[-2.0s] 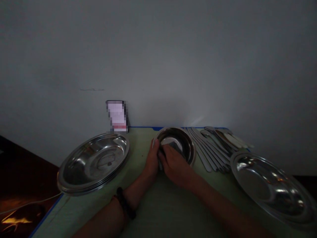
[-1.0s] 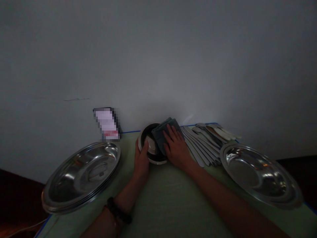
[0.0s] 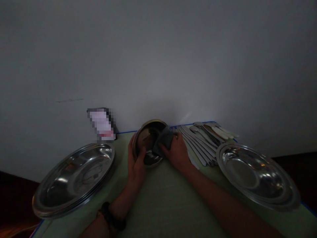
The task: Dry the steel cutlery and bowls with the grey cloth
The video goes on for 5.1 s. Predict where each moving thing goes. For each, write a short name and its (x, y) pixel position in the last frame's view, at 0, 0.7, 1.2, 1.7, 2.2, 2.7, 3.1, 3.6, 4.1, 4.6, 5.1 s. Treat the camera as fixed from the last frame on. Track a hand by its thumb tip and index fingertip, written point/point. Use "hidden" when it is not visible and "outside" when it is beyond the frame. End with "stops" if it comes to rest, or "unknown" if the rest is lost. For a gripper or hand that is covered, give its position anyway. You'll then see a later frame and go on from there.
small steel bowl: (152, 143) (151, 145) (158, 145) (155, 135) (158, 137) (158, 138) (160, 138) (159, 137) (162, 136) (162, 135) (157, 132)
grey cloth: (164, 140) (163, 142) (169, 139) (168, 140) (169, 142) (171, 140) (175, 135) (173, 137) (175, 137) (171, 136) (169, 138)
right hand: (161, 142)/(168, 136) (163, 143)/(168, 138) (168, 137)/(173, 131) (165, 137)/(167, 137) (167, 138)/(169, 134) (169, 135)/(172, 132) (173, 132)/(176, 129) (170, 134)/(174, 130) (174, 132)/(174, 132) (168, 135)/(172, 132) (166, 137)/(168, 135)

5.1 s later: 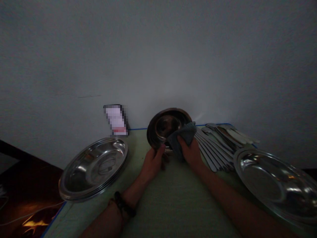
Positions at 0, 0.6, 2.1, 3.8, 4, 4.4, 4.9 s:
small steel bowl: (169, 130) (170, 132) (170, 139) (165, 139) (170, 142) stops
grey cloth: (181, 138) (182, 138) (183, 140) (176, 139) (180, 139) (189, 135) (183, 139)
left hand: (165, 144)/(167, 152) (160, 142)/(162, 150) (167, 148)/(166, 146) (160, 144)/(156, 135) (164, 149)/(158, 137) (164, 149)/(161, 141) (166, 148)/(166, 140)
right hand: (179, 136)/(180, 134) (179, 135)/(181, 134) (179, 137)/(182, 133) (174, 142)/(181, 135) (180, 137)/(186, 130) (187, 136)/(188, 132) (182, 138)/(188, 131)

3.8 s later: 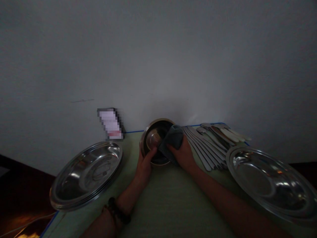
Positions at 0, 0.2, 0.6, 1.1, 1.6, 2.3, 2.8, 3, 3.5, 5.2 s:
small steel bowl: (159, 141) (164, 144) (166, 146) (165, 144) (162, 147) (167, 149) (168, 150) (164, 146) stops
grey cloth: (171, 140) (175, 140) (183, 137) (178, 140) (176, 138) (177, 137) (179, 137) (174, 137) (170, 140) (176, 127)
left hand: (155, 147)/(151, 138) (159, 151)/(153, 140) (159, 151)/(156, 143) (161, 150)/(161, 142) (156, 146)/(155, 140) (158, 151)/(154, 139) (158, 152)/(152, 140) (161, 157)/(150, 136) (156, 146)/(151, 135) (148, 141)/(151, 135)
right hand: (169, 144)/(176, 136) (175, 139)/(181, 132) (181, 138)/(182, 134) (176, 139)/(182, 132) (176, 141)/(179, 135) (175, 140)/(180, 134) (177, 138)/(183, 132) (174, 142)/(180, 130) (167, 147)/(169, 135) (192, 121)/(187, 116)

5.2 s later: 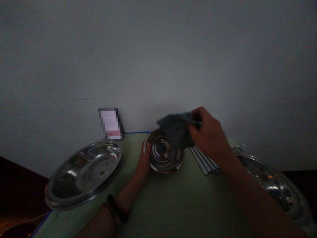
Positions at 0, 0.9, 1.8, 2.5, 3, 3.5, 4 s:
small steel bowl: (164, 151) (168, 157) (154, 145) (155, 144) (158, 142) (160, 143) (163, 148)
grey cloth: (177, 129) (174, 136) (172, 144) (174, 145) (175, 146) (174, 141) (173, 145)
left hand: (149, 142)/(152, 137) (158, 151)/(158, 140) (143, 142)/(144, 137) (145, 145)/(143, 138) (149, 145)/(143, 136) (151, 145)/(145, 135) (153, 154)/(150, 139)
right hand: (193, 124)/(189, 119) (173, 138)/(175, 134) (173, 147)/(172, 143) unknown

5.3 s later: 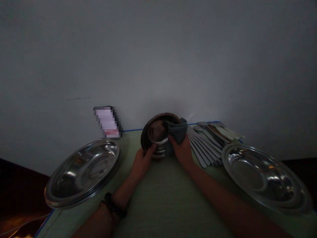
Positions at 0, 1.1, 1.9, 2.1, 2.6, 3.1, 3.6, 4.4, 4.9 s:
small steel bowl: (161, 136) (150, 133) (163, 139) (164, 139) (163, 137) (162, 140) (163, 139) (160, 136) (160, 137)
grey cloth: (176, 133) (160, 133) (172, 141) (173, 140) (172, 139) (173, 140) (175, 138) (173, 137) (172, 138)
left hand: (155, 143)/(158, 146) (152, 144)/(147, 140) (159, 152)/(153, 140) (159, 153)/(152, 140) (156, 147)/(157, 149) (165, 152)/(164, 160) (160, 149)/(161, 160) (162, 148)/(162, 156) (162, 148)/(162, 155)
right hand: (170, 135)/(177, 129) (169, 145)/(161, 144) (169, 138)/(178, 131) (171, 134)/(174, 133) (170, 136)/(174, 132) (166, 138)/(169, 137) (170, 136)/(169, 139) (168, 136)/(169, 136) (167, 137)/(169, 136)

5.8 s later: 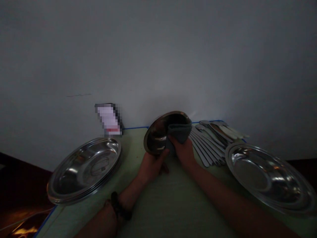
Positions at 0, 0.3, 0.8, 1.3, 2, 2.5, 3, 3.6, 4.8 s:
small steel bowl: (166, 134) (166, 133) (167, 135) (167, 136) (166, 136) (166, 136) (168, 134) (172, 138) (165, 137)
left hand: (168, 150)/(168, 156) (157, 143)/(155, 147) (163, 148)/(160, 159) (163, 149)/(162, 157) (164, 150)/(164, 154) (164, 150)/(164, 154) (160, 145)/(160, 147) (165, 149)/(164, 148) (158, 146)/(158, 154)
right hand: (170, 135)/(173, 134) (173, 133)/(174, 130) (173, 134)/(174, 131) (172, 134)/(173, 131) (172, 135)/(173, 132) (171, 135)/(173, 132) (173, 134)/(176, 129) stops

